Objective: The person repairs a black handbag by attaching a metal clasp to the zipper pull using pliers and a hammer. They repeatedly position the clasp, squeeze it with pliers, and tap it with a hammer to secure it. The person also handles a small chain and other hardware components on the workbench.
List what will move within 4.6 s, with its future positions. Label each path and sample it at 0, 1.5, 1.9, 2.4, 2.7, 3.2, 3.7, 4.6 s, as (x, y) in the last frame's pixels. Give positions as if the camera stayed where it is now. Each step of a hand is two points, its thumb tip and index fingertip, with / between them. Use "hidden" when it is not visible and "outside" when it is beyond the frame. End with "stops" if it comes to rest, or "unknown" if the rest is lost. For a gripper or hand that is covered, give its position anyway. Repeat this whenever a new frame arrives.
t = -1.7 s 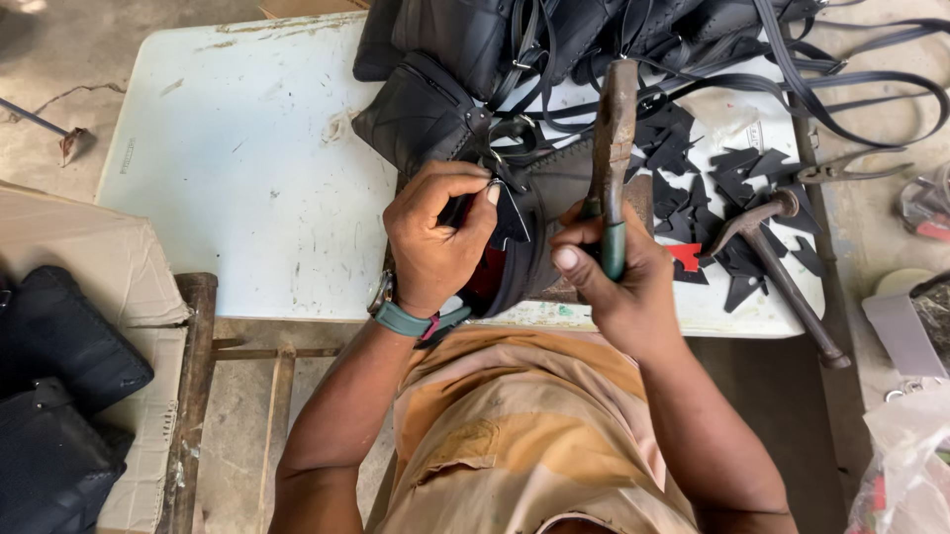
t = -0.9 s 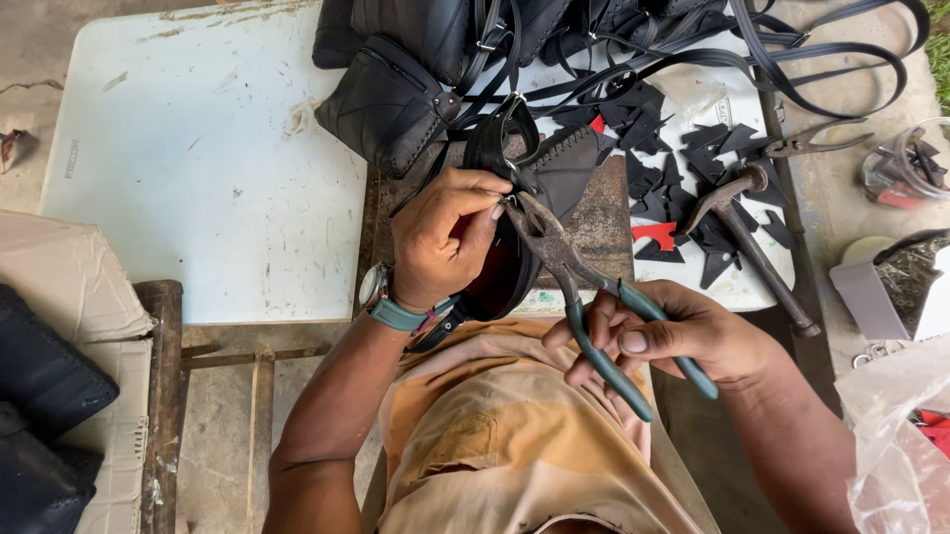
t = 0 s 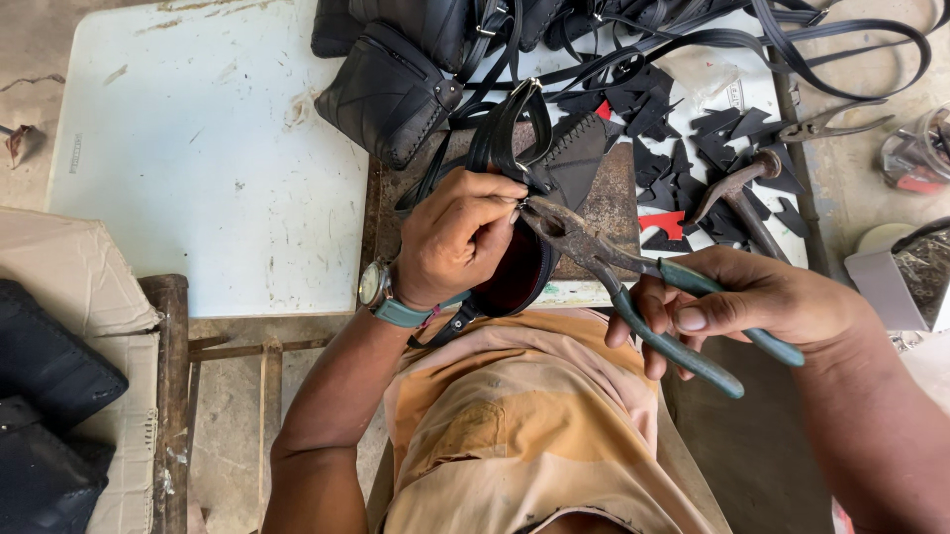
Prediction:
green-handled pliers: (623, 279) (616, 281) (602, 285) (604, 239) (588, 134) (535, 110) (580, 115) (588, 188)
black handbag with red lining: (524, 223) (532, 215) (531, 213) (507, 211) (512, 219) (514, 221) (532, 222) (537, 232)
left hand: (510, 204)/(505, 206) (506, 228)/(504, 226) (507, 220)/(501, 220) (500, 157)/(490, 154) (506, 166)/(494, 166) (507, 162)/(498, 166) (536, 171)/(538, 147) (541, 212)/(531, 217)
right hand: (679, 321)/(665, 336) (681, 306)/(665, 328) (646, 329)/(633, 332) (614, 313)/(601, 295) (526, 223)/(556, 185) (511, 175)/(532, 152) (552, 193)/(570, 166) (572, 244)/(604, 234)

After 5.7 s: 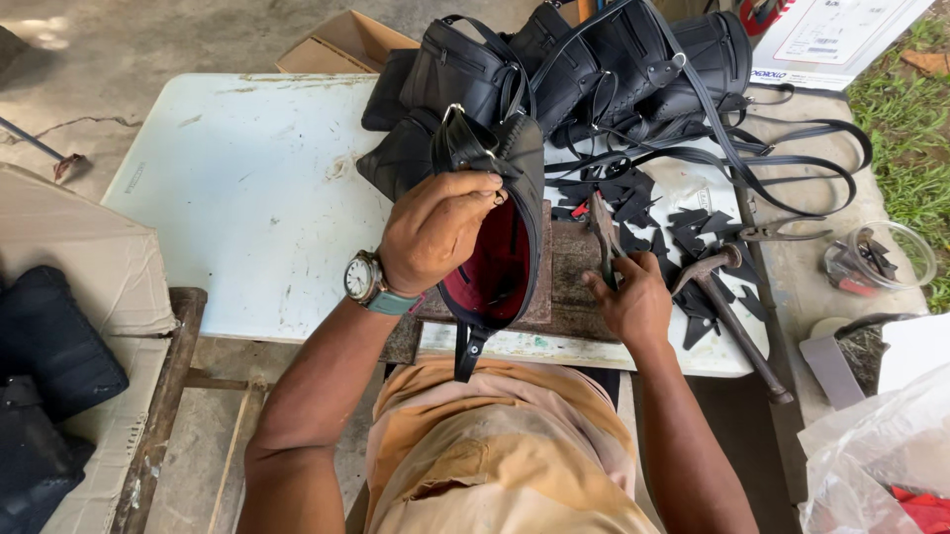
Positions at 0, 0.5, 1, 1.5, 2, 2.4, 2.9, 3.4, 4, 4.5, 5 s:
green-handled pliers: (610, 246) (602, 272) (615, 286) stops
black handbag with red lining: (490, 237) (488, 258) (490, 256) (508, 253) (468, 250) (460, 262) (485, 269) (486, 270) (485, 268) stops
black leather zipper pull with metal ring: hidden hidden hidden hidden (531, 273) (532, 252) (535, 243) (533, 264) (525, 230) (526, 231) (529, 254)
left hand: (494, 197)/(487, 193) (504, 227)/(500, 227) (493, 220)/(490, 220) (516, 231)/(505, 233) (468, 207)/(460, 208) (460, 226)/(458, 224) (494, 229)/(498, 220) (494, 226)/(495, 216) (501, 214)/(505, 205) (503, 223)/(507, 211) (502, 209)/(506, 197)
right hand: (583, 275)/(614, 264) (595, 289)/(612, 250) (520, 334)/(498, 312) (455, 283)/(449, 244) (529, 288)/(521, 259) (531, 263)/(524, 243) (529, 235)/(529, 235) (527, 234)/(524, 233) (522, 223)/(523, 224) (523, 223)/(526, 221) (530, 223)/(525, 221)

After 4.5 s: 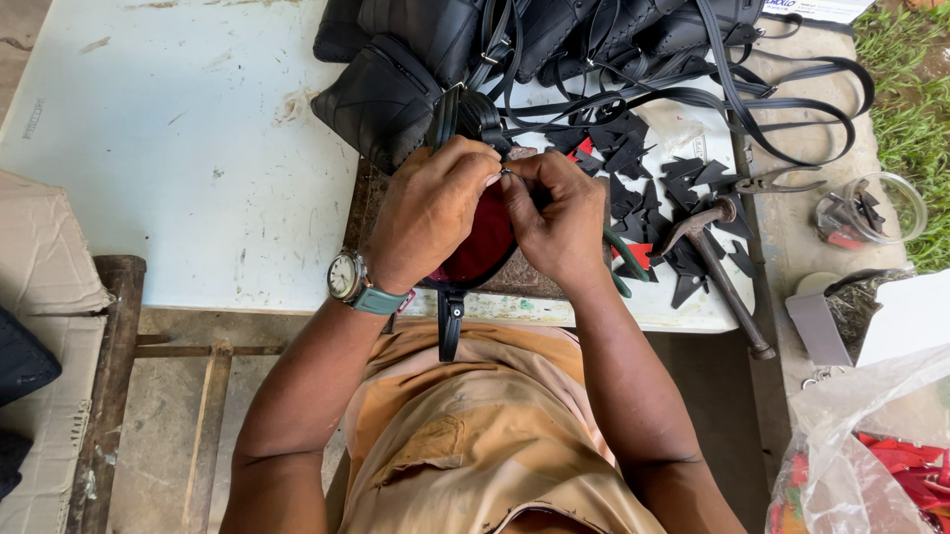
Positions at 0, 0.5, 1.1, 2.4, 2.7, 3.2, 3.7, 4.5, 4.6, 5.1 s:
green-handled pliers: (612, 252) (612, 252) (612, 252) (554, 240) (557, 239) (545, 229) (546, 231) (550, 215) stops
black leather zipper pull with metal ring: (512, 185) (515, 211) (511, 182) (476, 227) (488, 208) (486, 200) (482, 208) hidden hidden hidden
left hand: (487, 178)/(492, 164) (487, 162)/(491, 148) (492, 161)/(492, 153) (486, 182)/(490, 178) (491, 181)/(494, 176) (497, 158)/(493, 156) (502, 168)/(498, 161) (505, 155)/(499, 151) stops
right hand: (509, 177)/(512, 174) (516, 177)/(510, 174) (496, 170)/(506, 159) (592, 303)/(558, 281) (596, 300)/(564, 275) (566, 285)/(547, 259) (563, 280)/(547, 258) (559, 260)/(549, 222) (558, 259)/(550, 221) (566, 252)/(553, 224)

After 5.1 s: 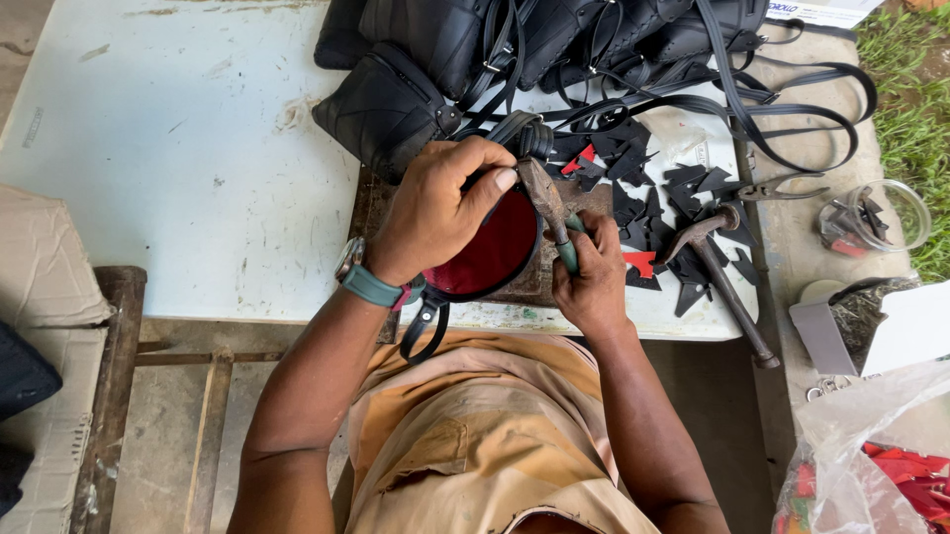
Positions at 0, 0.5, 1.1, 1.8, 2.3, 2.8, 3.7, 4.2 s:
green-handled pliers: (558, 223) (559, 232) (544, 222) (540, 220) (537, 220) (537, 219) (523, 214) (546, 210)
black handbag with red lining: (482, 237) (452, 192) (462, 227) (467, 225) (465, 228) (460, 226) (501, 164) (503, 176)
black leather zipper pull with metal ring: hidden hidden (481, 203) (473, 200) (474, 201) (470, 205) (481, 201) (504, 204)
left hand: (513, 171)/(509, 166) (437, 152)/(448, 133) (490, 177)/(491, 156) (479, 165)/(480, 160) (477, 164)/(480, 162) (479, 171)/(480, 169) (475, 170)/(475, 158) (498, 167)/(497, 155)
right hand: (568, 259)/(555, 231) (581, 271)/(566, 248) (567, 261)/(558, 230) (559, 263)/(553, 227) (555, 262)/(547, 225) (555, 263)/(544, 227) (540, 260)/(526, 232) (554, 254)/(534, 226)

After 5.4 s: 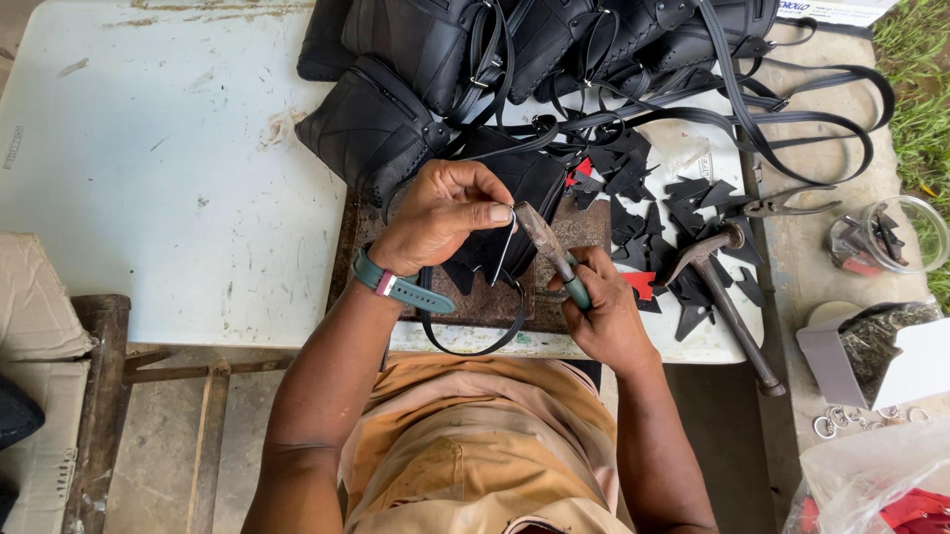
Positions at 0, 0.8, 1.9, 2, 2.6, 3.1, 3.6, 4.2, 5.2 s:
green-handled pliers: (557, 257) (557, 272) (539, 264) (529, 260) (538, 255) (538, 258) (538, 261) (530, 235) (525, 242)
black handbag with red lining: (502, 200) (502, 200) (427, 218) (432, 213) (440, 221) (423, 224) (425, 227) (415, 230) (401, 230)
black leather zipper pull with metal ring: (497, 248) (497, 259) (497, 246) (490, 244) (500, 241) (500, 244) (497, 247) (491, 217) (486, 226)
left hand: (503, 212)/(506, 201) (509, 230)/(508, 219) (391, 176)/(439, 135) (408, 171)/(441, 138) (454, 154)/(460, 142) (428, 153)/(442, 141) (439, 150)/(439, 145) (424, 135)/(420, 146) (402, 144)/(413, 132)
right hand: (572, 304)/(553, 281) (575, 318)/(560, 302) (544, 307)/(531, 298) (537, 303)/(523, 295) (544, 303)/(532, 292) (544, 303)/(532, 292) (544, 306)/(531, 297) (546, 286)/(530, 272) (538, 294)/(525, 281)

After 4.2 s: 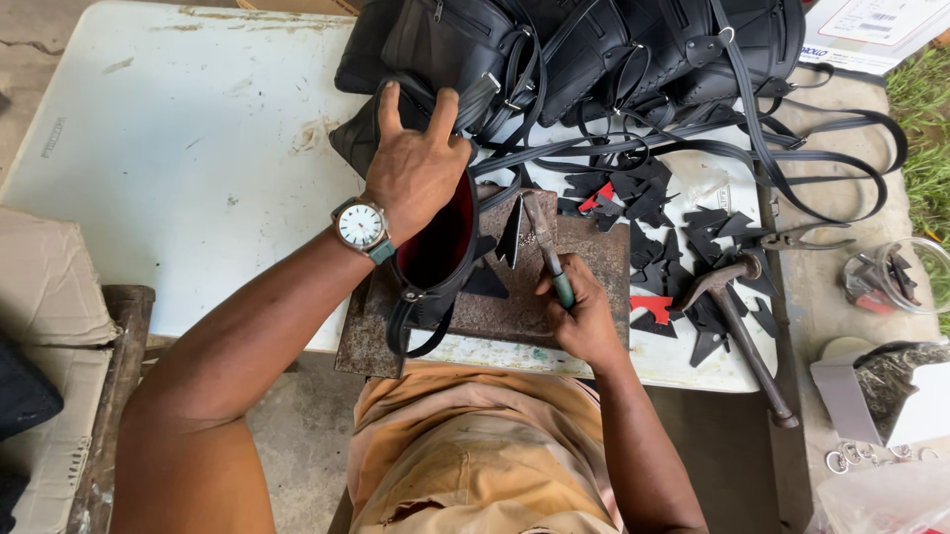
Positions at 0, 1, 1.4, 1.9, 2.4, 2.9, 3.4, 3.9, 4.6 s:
green-handled pliers: (548, 254) (542, 261) (545, 267) (565, 267) (583, 266) (587, 268) (579, 265) (604, 257) (652, 310)
black handbag with red lining: (435, 242) (421, 242) (442, 256) (483, 288) (496, 294) (500, 293) (499, 290) (493, 279) (498, 281)
black leather zipper pull with metal ring: (509, 234) (504, 243) (504, 254) (546, 257) (566, 262) (570, 263) (561, 254) (557, 222) (560, 230)
left hand: (451, 151)/(446, 161) (429, 158)/(440, 147) (468, 188)/(474, 179) (526, 222)/(530, 191) (547, 222)/(547, 192) (547, 220)/(546, 203) (549, 224)/(557, 197) (532, 202)/(525, 201) (535, 217)/(534, 214)
right hand: (559, 305)/(545, 291) (551, 312)/(540, 298) (554, 310)/(542, 298) (576, 314)/(567, 307) (590, 322)/(586, 319) (602, 323)/(593, 318) (588, 320)/(578, 313) (606, 299)/(607, 278) (544, 234)/(554, 210)

